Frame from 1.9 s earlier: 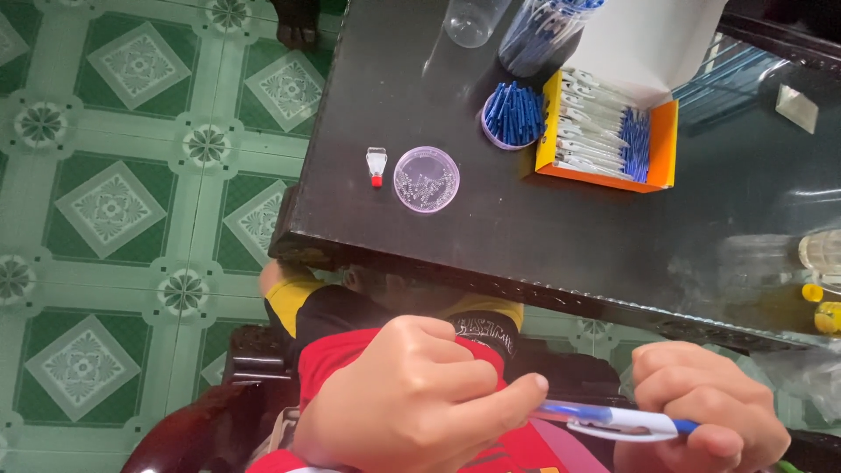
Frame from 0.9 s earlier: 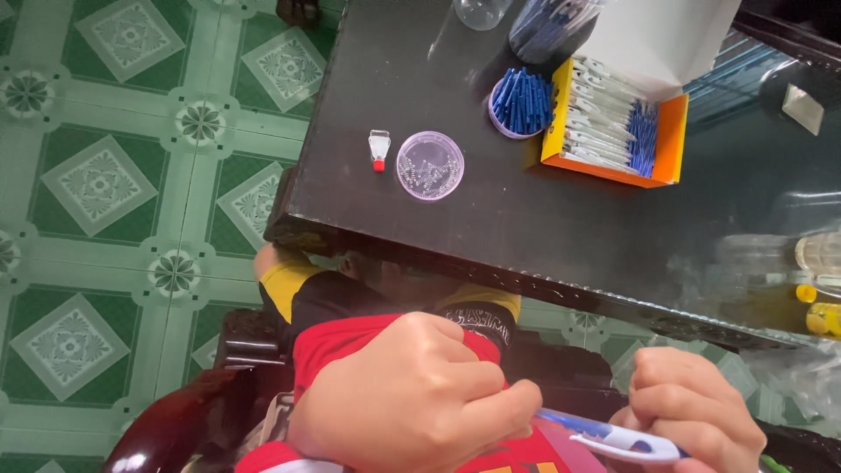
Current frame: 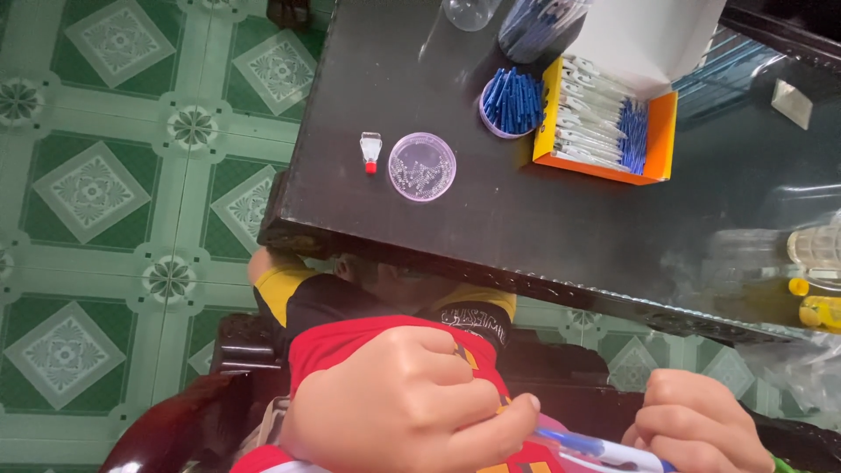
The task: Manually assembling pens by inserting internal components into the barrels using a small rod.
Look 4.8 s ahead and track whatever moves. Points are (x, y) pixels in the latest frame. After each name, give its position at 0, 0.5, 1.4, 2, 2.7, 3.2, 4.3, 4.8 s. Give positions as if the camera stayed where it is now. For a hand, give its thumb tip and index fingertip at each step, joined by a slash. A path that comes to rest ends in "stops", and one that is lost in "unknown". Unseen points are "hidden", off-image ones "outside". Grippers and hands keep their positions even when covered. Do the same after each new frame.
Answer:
blue and white pen: (605, 451) (593, 368) outside hidden hidden hidden hidden hidden
clear pen barrel with white clip: hidden hidden hidden hidden hidden (459, 175) (438, 171) (442, 172)
left hand: (522, 428)/(517, 405) (524, 348)/(520, 345) (325, 151)/(305, 142) (327, 157)/(306, 146) stops
right hand: (619, 428)/(651, 444) (603, 406)/(622, 355) outside outside (575, 121)/(586, 115) (446, 181)/(446, 171) (423, 174)/(426, 159) (421, 175)/(423, 159)

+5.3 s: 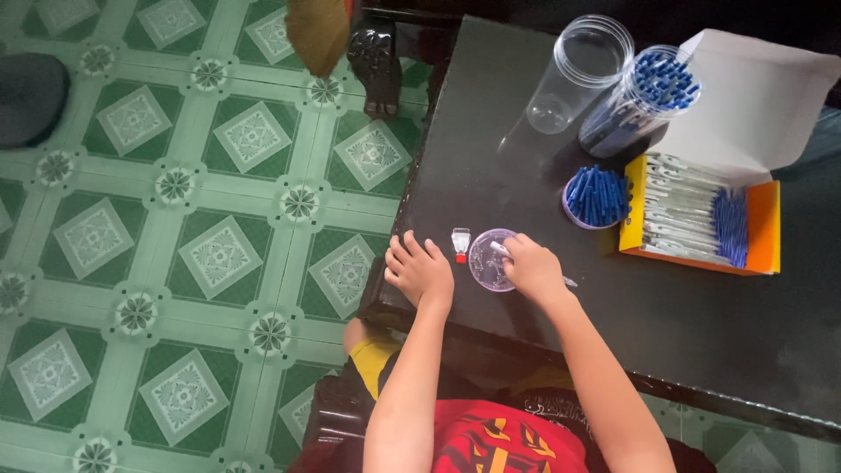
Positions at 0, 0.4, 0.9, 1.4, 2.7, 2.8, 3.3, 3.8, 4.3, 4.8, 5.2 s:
clear pen barrel with white clip: (532, 264) (534, 254) (539, 316) (547, 358) (543, 361) (556, 352) (549, 348) (546, 349) (551, 363) (542, 357) (557, 351)
thin blue ink refill: hidden hidden hidden hidden hidden hidden hidden (765, 262) (613, 332) (607, 327) (607, 320)
left hand: (426, 243)/(408, 233) (425, 243)/(407, 234) (522, 317)/(519, 297) (503, 306)/(506, 289) (558, 317)/(565, 319) (553, 317)/(566, 321) (546, 311)/(555, 315) (549, 318)/(559, 319) (577, 348)/(580, 349) (572, 349)/(570, 347) (581, 339)/(580, 339)
right hand: (506, 262)/(507, 254) (513, 250)/(516, 245) (516, 295)/(516, 291) (540, 315)/(515, 300) (586, 327)/(578, 332) (707, 256)/(705, 257) (737, 234)/(737, 239) (775, 248)/(762, 245) (613, 330)/(596, 334) (607, 326)/(595, 326) (605, 319)/(591, 320)

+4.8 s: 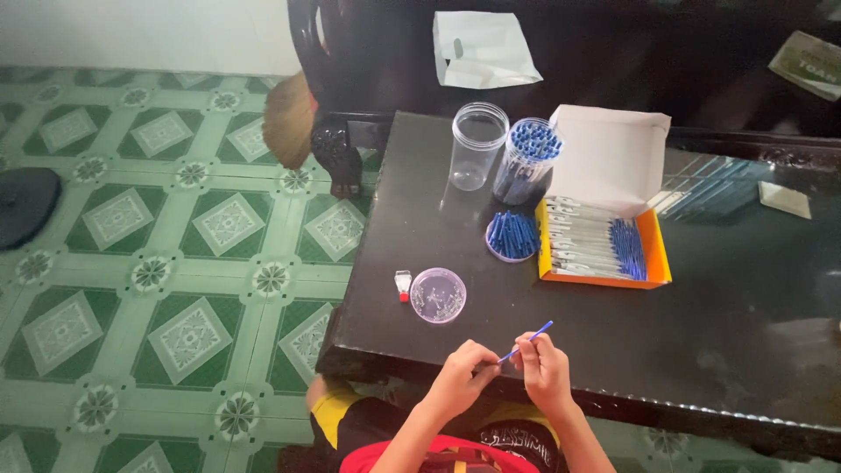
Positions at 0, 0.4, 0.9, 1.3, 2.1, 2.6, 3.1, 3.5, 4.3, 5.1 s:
clear pen barrel with white clip: (473, 380) (484, 372) (492, 328) (478, 335) (484, 347) (472, 343) (462, 368) (457, 374) (465, 374) (492, 341)
thin blue ink refill: (524, 344) (523, 337) (520, 293) (496, 297) (503, 291) (501, 297) (506, 316) (509, 331) (516, 336) hidden
short blue plastic rod: hidden hidden hidden (517, 235) (524, 242) (536, 272) (543, 288) (554, 300) (558, 307) hidden
left hand: (498, 369)/(496, 367) (504, 358)/(503, 357) (508, 315)/(507, 315) (489, 318)/(491, 319) (494, 316)/(495, 319) (489, 321)/(490, 324) (492, 340)/(493, 338) (489, 353)/(491, 354) (492, 360)/(494, 361) (501, 332)/(503, 328)
right hand: (523, 342)/(517, 345) (520, 337)/(512, 341) (512, 303)/(504, 308) (512, 233)/(516, 232) (530, 232)/(523, 227) (516, 278)/(506, 279) (524, 300)/(514, 303) (534, 310)/(520, 312) (543, 319)/(528, 324) (498, 311)/(486, 282)

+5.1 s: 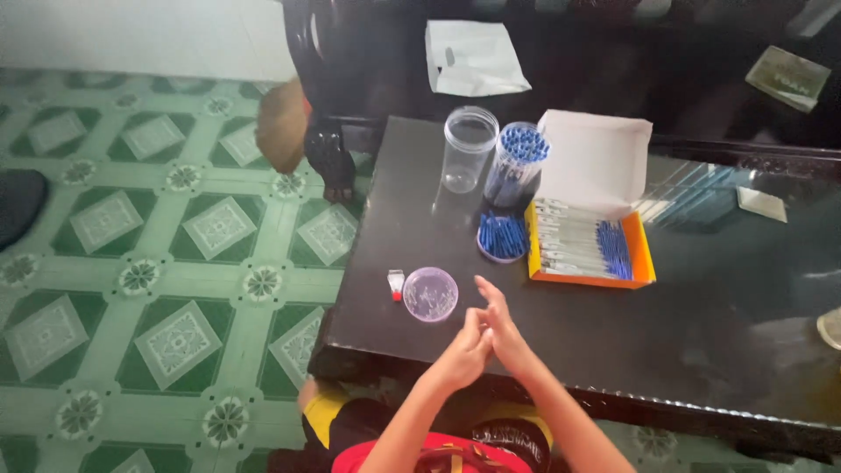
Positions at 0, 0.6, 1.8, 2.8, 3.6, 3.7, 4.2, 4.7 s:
clear pen barrel with white clip: (484, 335) (455, 354) (482, 342) (483, 341) (524, 103) (501, 108) (473, 165) (466, 164)
left hand: (492, 326)/(494, 322) (462, 306)/(452, 318) (474, 324)/(468, 331) (476, 321)/(466, 333) (533, 347)/(522, 328) (531, 346)/(519, 325) (521, 325)/(514, 319) (516, 324)/(511, 321)
right hand: (489, 305)/(477, 278) (450, 379)/(453, 390) (489, 359)/(477, 347) (492, 350)/(473, 350) (525, 100)/(540, 93) (502, 102)/(514, 93) (481, 140)/(489, 134) (580, 247)/(603, 231)

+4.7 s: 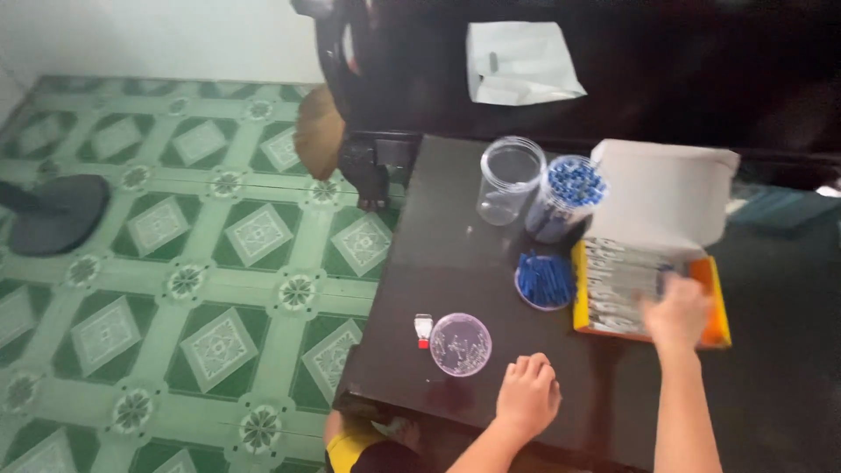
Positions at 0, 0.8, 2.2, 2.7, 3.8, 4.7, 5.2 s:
clear pen barrel with white clip: hidden (652, 353) (532, 393) (536, 407) (529, 433) (522, 406) (517, 416)
left hand: (556, 382)/(550, 378) (552, 375)/(544, 378) (518, 376)/(519, 378) (519, 388)/(523, 394) (530, 393)/(536, 393) (538, 389)/(544, 377) (534, 392)/(542, 380)
right hand: (636, 292)/(666, 275) (625, 360)/(626, 341) (524, 405)/(519, 369) (534, 412)/(523, 385) (518, 409)/(514, 392) (694, 315)/(692, 323) (697, 313)/(692, 321)

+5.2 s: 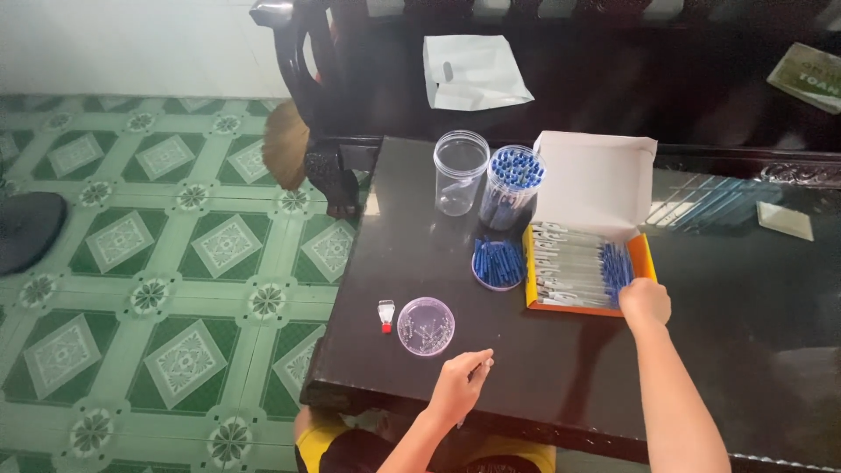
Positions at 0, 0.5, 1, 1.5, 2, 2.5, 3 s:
thin blue ink refill: hidden (631, 276) (526, 338) (508, 370) (516, 377) (518, 379) (503, 371)
left hand: (486, 364)/(493, 352) (489, 366)/(492, 364) (491, 371)/(490, 366) (480, 376)/(485, 375) (486, 390)/(496, 389) (485, 396)/(497, 398) (488, 380)/(494, 383)
right hand: (632, 285)/(630, 294) (602, 288)/(590, 296) (513, 361)/(505, 360) (545, 378)/(523, 368) (549, 372)/(537, 367) (549, 370)/(540, 369) (505, 374)/(504, 364)

